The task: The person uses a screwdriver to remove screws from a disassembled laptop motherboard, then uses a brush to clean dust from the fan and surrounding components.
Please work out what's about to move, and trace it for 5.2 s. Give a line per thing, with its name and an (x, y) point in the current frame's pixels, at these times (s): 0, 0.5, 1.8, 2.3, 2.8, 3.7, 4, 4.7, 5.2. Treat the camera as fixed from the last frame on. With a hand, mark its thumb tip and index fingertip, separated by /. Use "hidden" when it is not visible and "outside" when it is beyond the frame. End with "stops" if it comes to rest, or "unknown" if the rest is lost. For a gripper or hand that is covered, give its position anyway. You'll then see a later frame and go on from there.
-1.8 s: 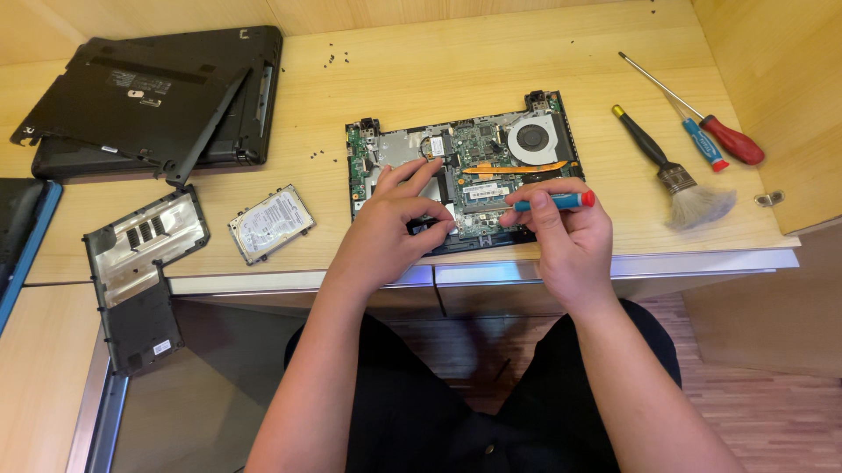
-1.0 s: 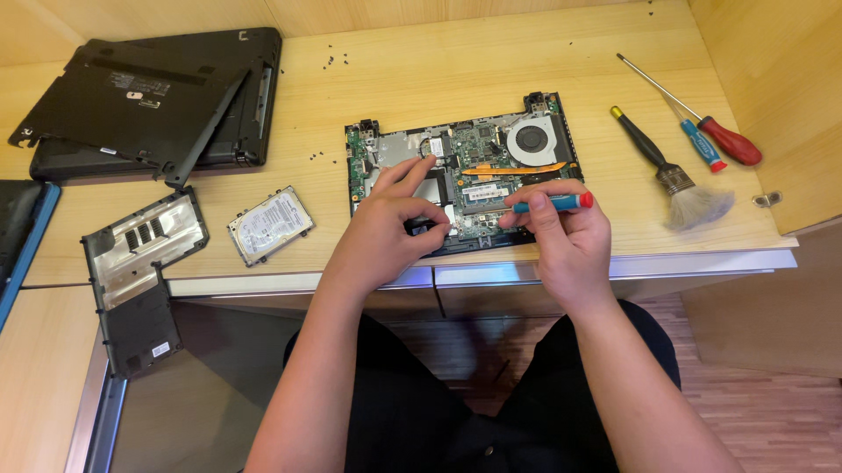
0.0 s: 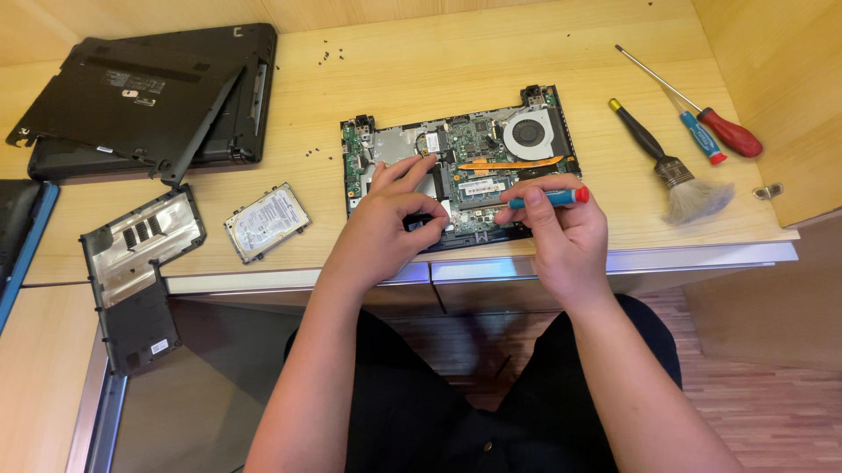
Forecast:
small teal screwdriver with red cap: (545, 198) (545, 200) (542, 201) (537, 201) (540, 195) (549, 194) (633, 181) (613, 163) (655, 164)
left hand: (442, 225)/(446, 219) (443, 224)/(446, 219) (444, 223)/(446, 222) (444, 223)/(446, 219) (455, 224)/(457, 221) (453, 225)/(458, 221) (328, 198)/(351, 184) (392, 204)/(362, 177) (362, 183)/(341, 165)
right hand: (536, 189)/(524, 194) (535, 190)/(523, 195) (527, 192)/(516, 195) (524, 193)/(514, 197) (525, 188)/(514, 196) (539, 182)/(525, 190) (612, 168)/(610, 160) (603, 152)/(589, 145) (633, 148)/(619, 143)

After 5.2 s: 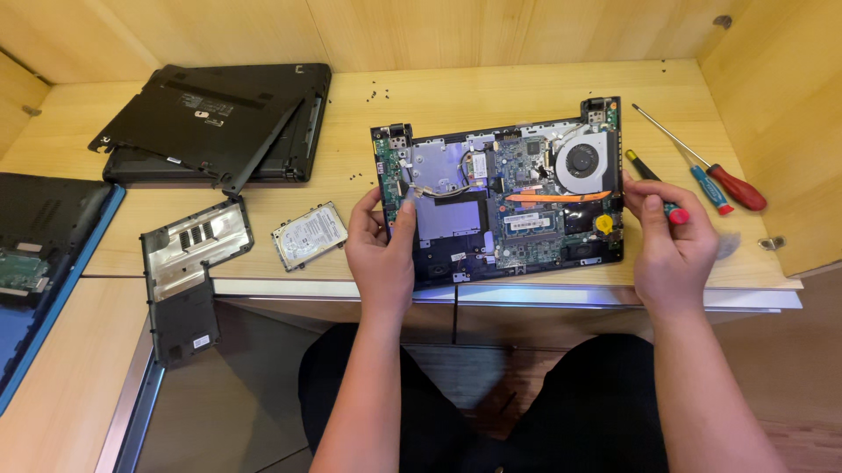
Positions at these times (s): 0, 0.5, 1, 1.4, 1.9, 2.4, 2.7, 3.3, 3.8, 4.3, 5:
small teal screwdriver with red cap: (670, 210) (646, 208) (624, 210) (625, 207) (627, 208) (628, 207) (626, 208) (628, 207) (634, 208) (640, 211) (635, 207)
open laptop chassis with motherboard and fan: (501, 197) (500, 210) (496, 215) (495, 213) (496, 216) (499, 217) (499, 217) (499, 217) (499, 217) (499, 223) (499, 231)
left hand: (405, 208)/(385, 191) (417, 217)/(392, 193) (411, 225)/(388, 187) (469, 200)/(471, 194) (468, 190)/(473, 183) (454, 197)/(456, 187) (458, 204)/(458, 196) (465, 210)/(462, 203) (465, 201)/(457, 202) (469, 202)/(459, 201) (448, 188)/(446, 182)
right hand: (650, 195)/(638, 189) (631, 196)/(617, 194) (615, 201)/(602, 196) (617, 195)/(602, 198) (618, 196)/(605, 197) (621, 195)/(605, 195) (619, 195)/(605, 197) (621, 195)/(607, 196) (626, 193)/(609, 193) (620, 197)/(626, 184) (619, 191)/(620, 193)

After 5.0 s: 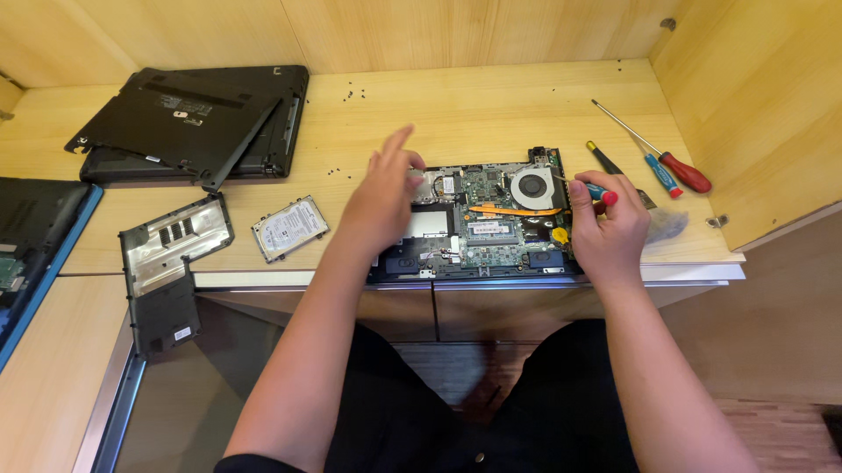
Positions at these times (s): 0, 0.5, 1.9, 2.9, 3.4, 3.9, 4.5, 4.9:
small teal screwdriver with red cap: (592, 191) (599, 193) (429, 189) (409, 185) (406, 183) (401, 170) (394, 192) (395, 192)
left hand: (422, 179)/(419, 174) (408, 203)/(405, 213) (362, 209)/(382, 174) (366, 209)/(385, 176) (370, 211)/(387, 180) (370, 208)/(384, 177) (390, 217)/(384, 178) (402, 225)/(389, 184)
right hand: (577, 177)/(579, 178) (581, 182)/(583, 180) (423, 195)/(416, 194) (412, 200)/(412, 198) (409, 192)/(405, 188) (400, 182)/(396, 188) (395, 203)/(388, 192) (400, 198)/(394, 192)

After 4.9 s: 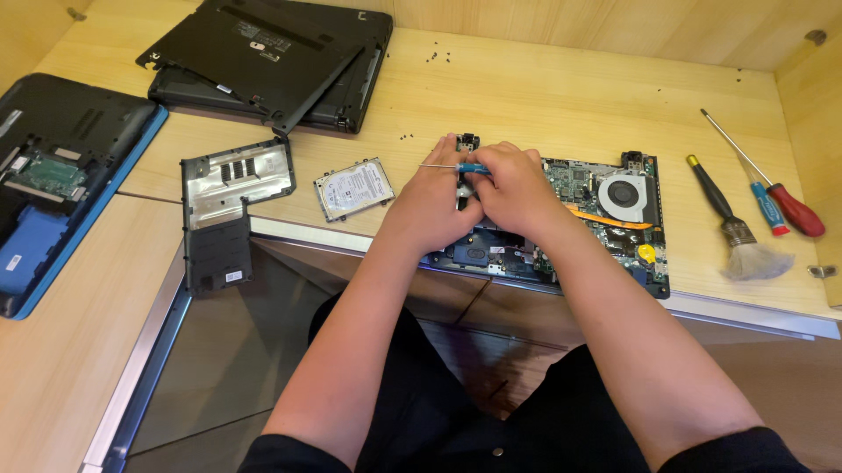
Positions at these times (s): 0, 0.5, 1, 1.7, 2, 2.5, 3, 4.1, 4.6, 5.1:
small teal screwdriver with red cap: (470, 168) (500, 132) (467, 172) (470, 171) (469, 174) (478, 174) (687, 203) (700, 208) (692, 209) (686, 209)
open laptop chassis with motherboard and fan: (549, 217) (549, 217) (549, 217) (549, 217) (549, 217) (549, 217) (549, 217) (567, 215) (559, 215) (557, 216)
left hand: (474, 205)/(467, 158) (478, 207)/(465, 157) (503, 232)/(465, 162) (506, 238)/(467, 162) (505, 238)/(467, 165) (503, 232)/(467, 162) (454, 200)/(479, 153) (486, 198)/(488, 165) (527, 191)/(521, 185) (526, 188)/(519, 182)
right hand: (474, 176)/(468, 168) (493, 140)/(488, 133) (472, 179)/(473, 179) (467, 190)/(474, 180) (464, 191)/(474, 178) (476, 187)/(470, 174) (654, 194)/(656, 184) (680, 207)/(688, 183) (673, 205)/(676, 188) (665, 206)/(669, 190)

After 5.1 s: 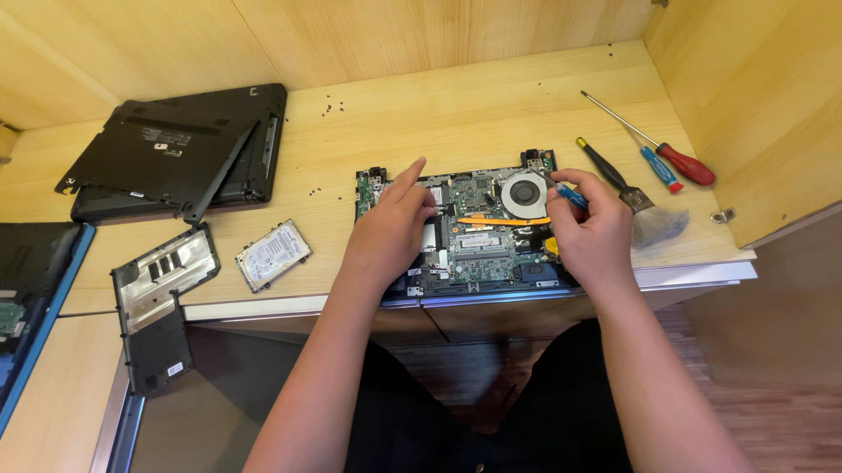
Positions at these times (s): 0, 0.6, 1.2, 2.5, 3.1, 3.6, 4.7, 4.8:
small teal screwdriver with red cap: (571, 196) (553, 194) (553, 193) (556, 203) stops
left hand: (431, 212)/(424, 207) (431, 209)/(432, 213) (439, 209)/(439, 202) (422, 219)/(437, 208) (429, 219)/(440, 217) (441, 211)/(438, 212) (443, 205)/(441, 196) (471, 209)/(472, 199)
right hand: (553, 198)/(552, 182) (518, 207)/(539, 181) (519, 209)/(538, 184) (536, 196)/(539, 192) (539, 195)/(543, 194) stops

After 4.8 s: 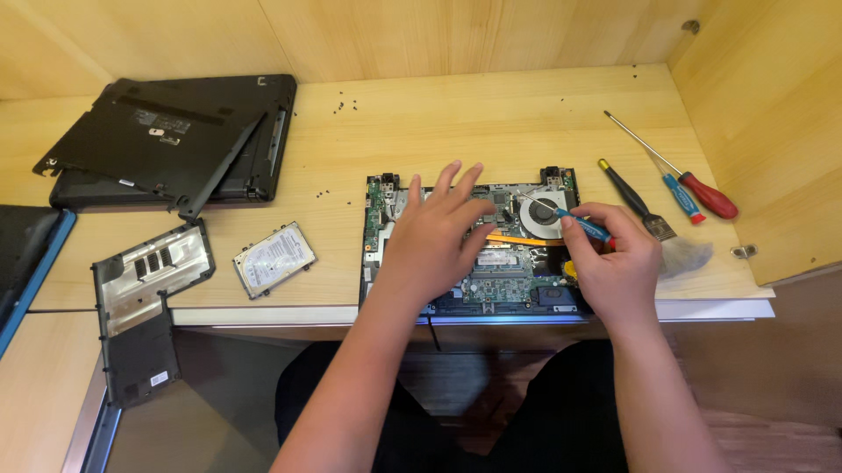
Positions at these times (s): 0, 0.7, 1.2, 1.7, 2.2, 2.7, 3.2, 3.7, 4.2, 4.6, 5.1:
small teal screwdriver with red cap: (585, 227) (590, 229) (590, 231) (591, 233) (603, 229) (600, 234) (600, 235) (570, 212) (539, 227) (539, 223) (538, 218)
left hand: (491, 226)/(492, 216) (510, 232)/(509, 232) (505, 225)/(511, 228) (510, 229)/(513, 231) (504, 219)/(514, 206) (396, 266)/(372, 235) (401, 270)/(383, 244) stops
right hand: (569, 218)/(575, 213) (570, 219)/(576, 217) (571, 220)/(577, 219) (571, 220)/(578, 218) (588, 219)/(601, 213) (592, 228)/(589, 230) (590, 229)/(586, 233) (554, 227)/(559, 228) (556, 228)/(544, 229) (546, 204)/(536, 197) (552, 220)/(527, 197)

